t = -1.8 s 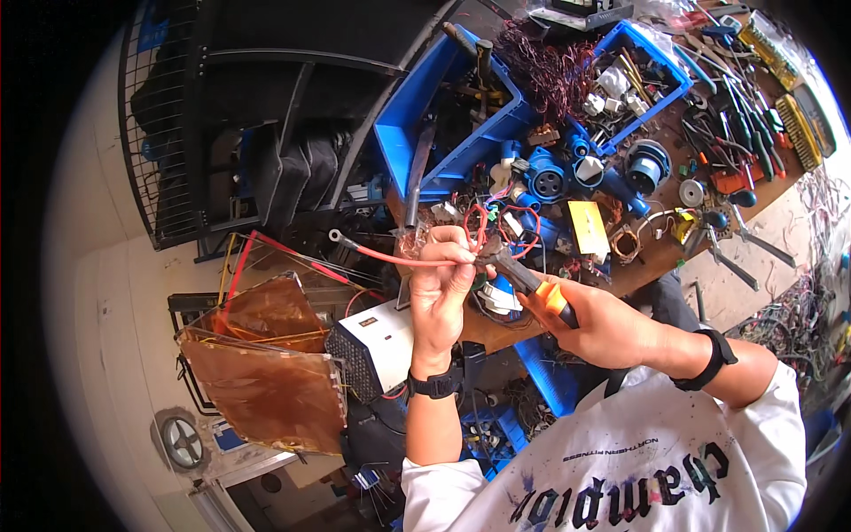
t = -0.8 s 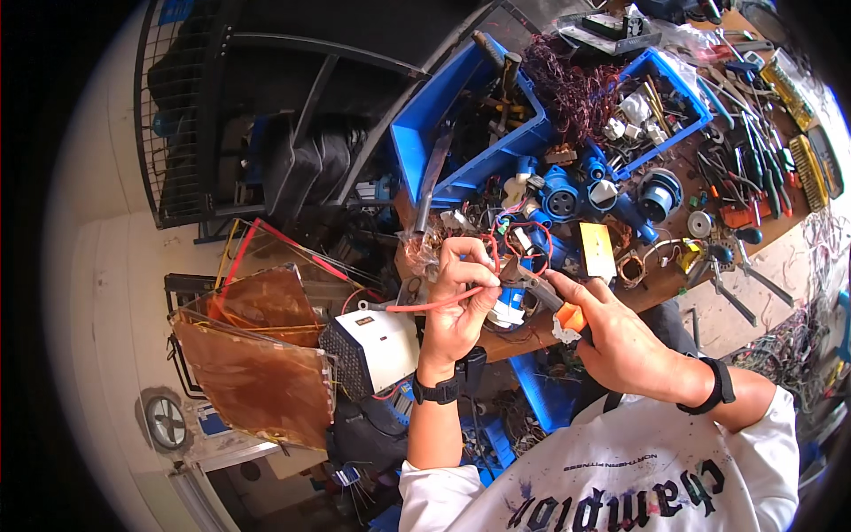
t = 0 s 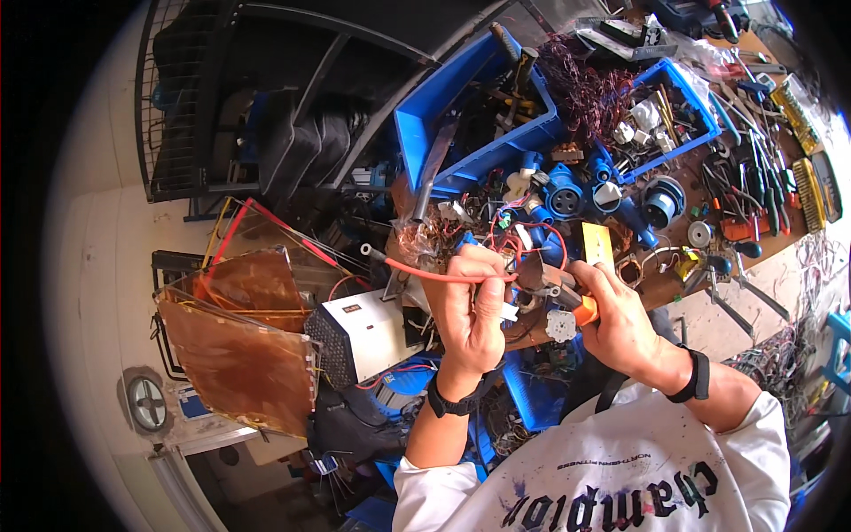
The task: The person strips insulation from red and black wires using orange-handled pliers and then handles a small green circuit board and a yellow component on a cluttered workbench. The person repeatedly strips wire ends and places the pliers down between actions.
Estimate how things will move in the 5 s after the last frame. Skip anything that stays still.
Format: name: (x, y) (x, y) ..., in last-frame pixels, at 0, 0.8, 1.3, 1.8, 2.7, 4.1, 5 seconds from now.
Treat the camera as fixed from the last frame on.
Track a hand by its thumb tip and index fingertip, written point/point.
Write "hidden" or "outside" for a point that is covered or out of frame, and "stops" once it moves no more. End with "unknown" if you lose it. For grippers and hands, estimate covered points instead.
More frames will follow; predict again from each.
orange-handled pliers: (569, 298) (563, 277) (554, 251) (581, 190) (498, 276) (404, 269) (423, 292)
red wire with ring terminal: (495, 278) (487, 293) (476, 240) (439, 234) (396, 285) (412, 239) (389, 294)
left hand: (493, 279)/(496, 280) (507, 272)/(495, 267) (485, 237)/(483, 238) (426, 232)/(443, 237) (390, 282)/(400, 283) (448, 287)/(450, 268) (374, 289)/(414, 281)
right hand: (586, 315)/(574, 269) (589, 291)/(574, 249) (571, 266)/(567, 242) (572, 221)/(574, 204) (481, 304)/(483, 284) (425, 331)/(399, 245) (446, 355)/(404, 276)

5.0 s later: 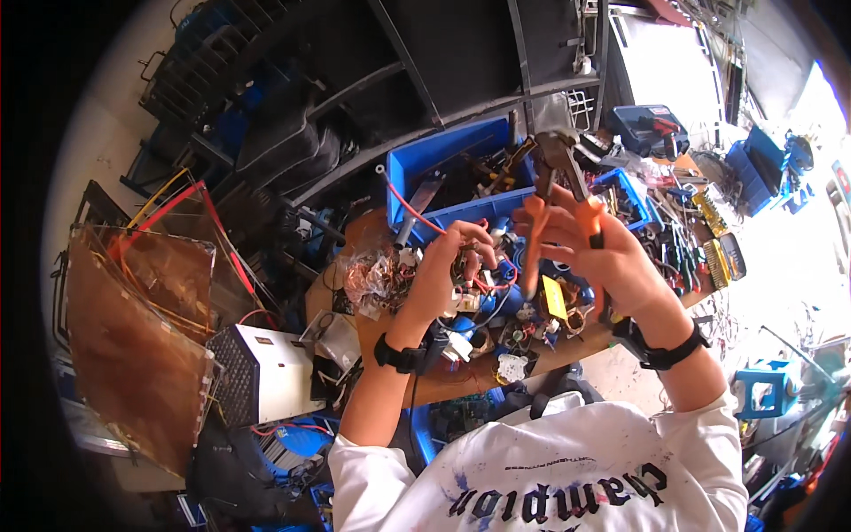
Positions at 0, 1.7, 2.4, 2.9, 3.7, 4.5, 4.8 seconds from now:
orange-handled pliers: (564, 206) (537, 291) (534, 292) (535, 288) (544, 295) (552, 295) (551, 294)
red wire with ring terminal: (463, 245) (498, 248) (493, 251) (491, 249) (497, 260) stops
left hand: (458, 233)/(487, 240) (489, 243)/(502, 241) (493, 247)/(503, 244) (497, 252)/(506, 240) (512, 267)/(509, 242) (519, 274)/(509, 248) (517, 274)/(507, 247)
right hand: (563, 261)/(538, 202) (558, 328)/(540, 278) (554, 328)/(538, 276) (556, 321)/(543, 269) (562, 322)/(548, 262) (571, 320)/(552, 260) (572, 321)/(553, 265)

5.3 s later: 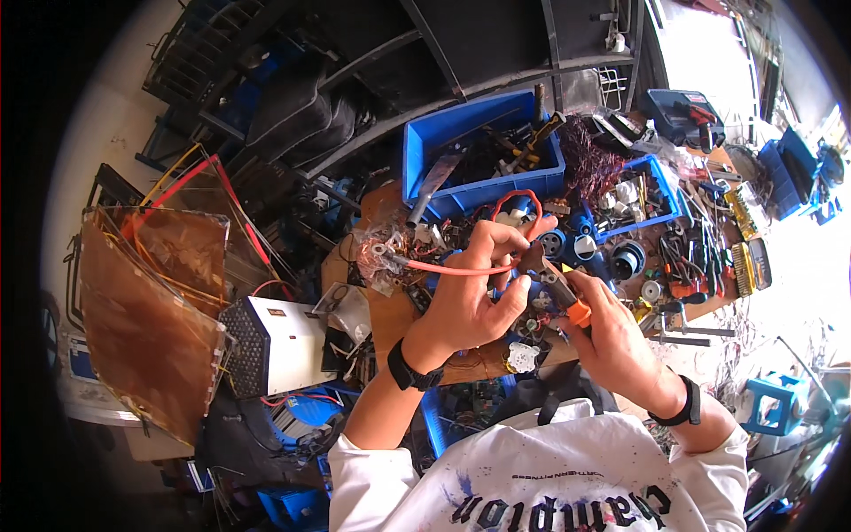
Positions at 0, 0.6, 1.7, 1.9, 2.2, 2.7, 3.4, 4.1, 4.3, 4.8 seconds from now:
orange-handled pliers: (565, 299) (570, 276) (556, 278) (568, 250) (562, 224) (530, 204) (500, 224) (539, 262) (555, 280) (534, 327)
red wire with ring terminal: (503, 269) (491, 252) (474, 257) (479, 230) (489, 232) (492, 231) (472, 240) (438, 285) (430, 280) (465, 285)
left hand: (528, 279)/(516, 246) (509, 244)/(510, 244) (455, 252)/(467, 252) (491, 259)/(477, 223) (543, 299)/(515, 217) (521, 282)/(523, 254) (495, 288)/(493, 259) (414, 268)/(454, 271) (401, 261)/(450, 258) (441, 261)/(482, 250)
right hand: (571, 326)/(573, 276) (578, 287)/(573, 246) (545, 309)/(541, 292) (547, 272)/(548, 264) (552, 210)/(537, 220) (514, 206)/(510, 225) (485, 247)/(480, 223) (526, 325)/(524, 236) (546, 341)/(543, 258) (539, 370)/(532, 351)

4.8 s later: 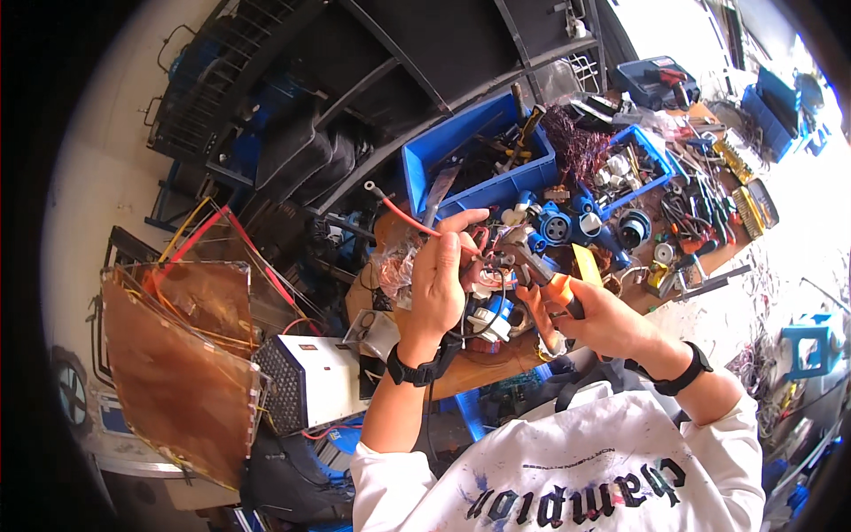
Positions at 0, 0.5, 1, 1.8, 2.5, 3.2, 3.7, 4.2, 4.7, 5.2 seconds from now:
orange-handled pliers: (545, 283) (560, 285) (563, 275) (556, 272) (556, 267) (554, 263) (555, 262) stops
red wire with ring terminal: (472, 251) (506, 236) (512, 225) (506, 226) (506, 223) (504, 222) (504, 222) (504, 220) (505, 217) (500, 212)
left hand: (446, 231)/(482, 220) (482, 217)/(513, 203) (485, 210)/(513, 203) (477, 213)/(506, 198) (484, 209)/(511, 194) (483, 206)/(509, 191) (486, 206)/(509, 191) (483, 202)/(508, 189) (483, 201)/(508, 185) (479, 194)/(504, 178)
right hand: (559, 324)/(548, 307) (569, 317)/(545, 267) (574, 308)/(552, 252) (565, 301)/(544, 257) (562, 290)/(547, 242) (577, 300)/(551, 233) (577, 295)/(554, 231) (569, 290)/(552, 227) (571, 290)/(550, 230) (560, 280)/(551, 232)

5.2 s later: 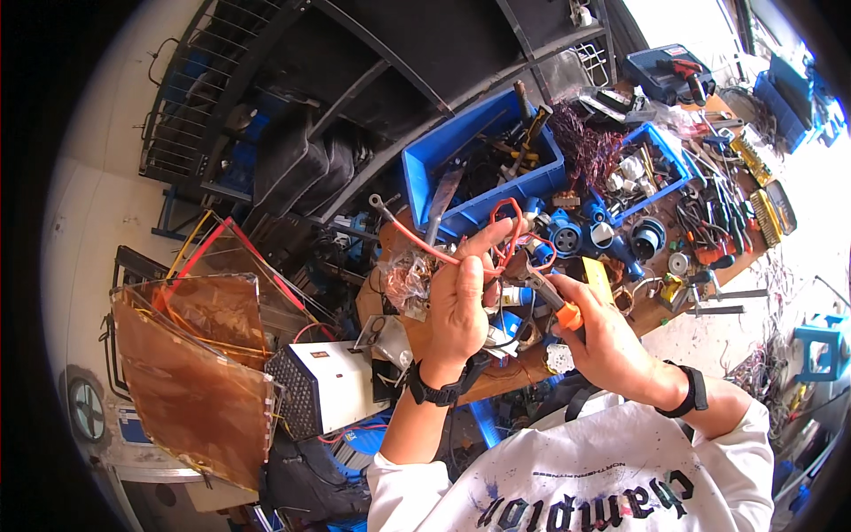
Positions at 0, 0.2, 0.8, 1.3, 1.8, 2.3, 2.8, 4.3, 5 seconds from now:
orange-handled pliers: (557, 303) (560, 301) (586, 259) (625, 251) (640, 286) (649, 276) (686, 216) (630, 191) (630, 191)
red wire with ring terminal: (496, 271) (498, 270) (489, 265) (500, 250) (479, 266) (482, 267) (500, 254) (488, 274) (508, 295)
left hand: (470, 257)/(502, 224) (473, 254)/(505, 223) (454, 244)/(495, 221) (478, 227)/(490, 233) (458, 248)/(472, 256) (459, 247)/(473, 259) (479, 237)/(491, 251) (465, 252)/(482, 263) (390, 290)/(419, 273)
right hand: (564, 329)/(555, 278) (563, 325)/(561, 288) (587, 285)/(586, 262) (613, 256)/(611, 257) (623, 286)/(621, 292) (634, 276)/(638, 283) (660, 230)/(665, 233) (512, 243)/(509, 236) (534, 258)/(525, 248)

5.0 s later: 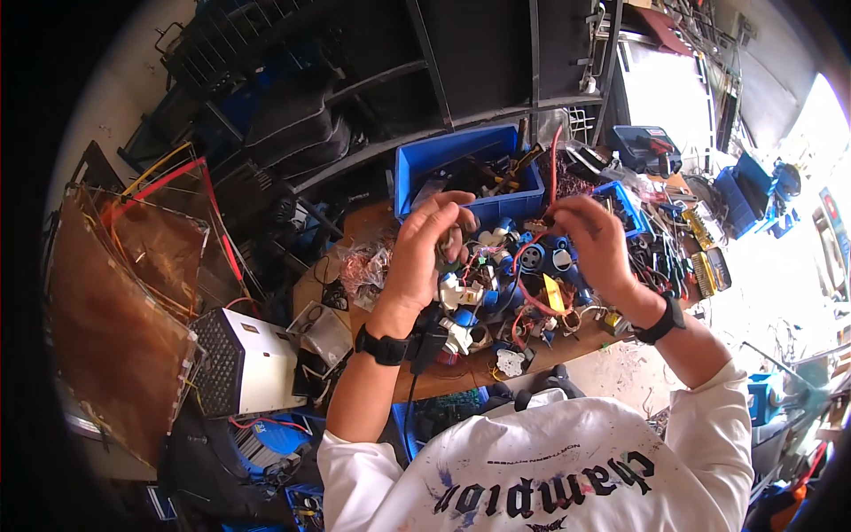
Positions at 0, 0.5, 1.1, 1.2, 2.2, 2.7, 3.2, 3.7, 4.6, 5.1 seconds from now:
red wire with ring terminal: (529, 245) (577, 172) (767, 174) (769, 177) (723, 443) hidden hidden hidden hidden hidden
small green circuit board: (449, 242) (458, 243) (333, 234) (328, 232) hidden hidden hidden (559, 170) (556, 186) (518, 196)
left hand: (451, 204)/(472, 202) (482, 253)/(460, 240) (340, 223)/(334, 233) (334, 221)/(328, 233) (390, 141)/(380, 163) (439, 122)/(431, 146) (441, 128)/(440, 157) (557, 134)/(551, 137) (570, 195)/(559, 172) (526, 211)/(515, 182)
right hand: (559, 216)/(551, 210) (651, 133)/(641, 131) (762, 173)/(765, 168) (769, 179)/(769, 174) (726, 434)/(724, 434) (766, 414)/(762, 413) (728, 330)/(727, 326) (692, 222)/(687, 211) (575, 189)/(569, 188) (549, 178)/(542, 176)

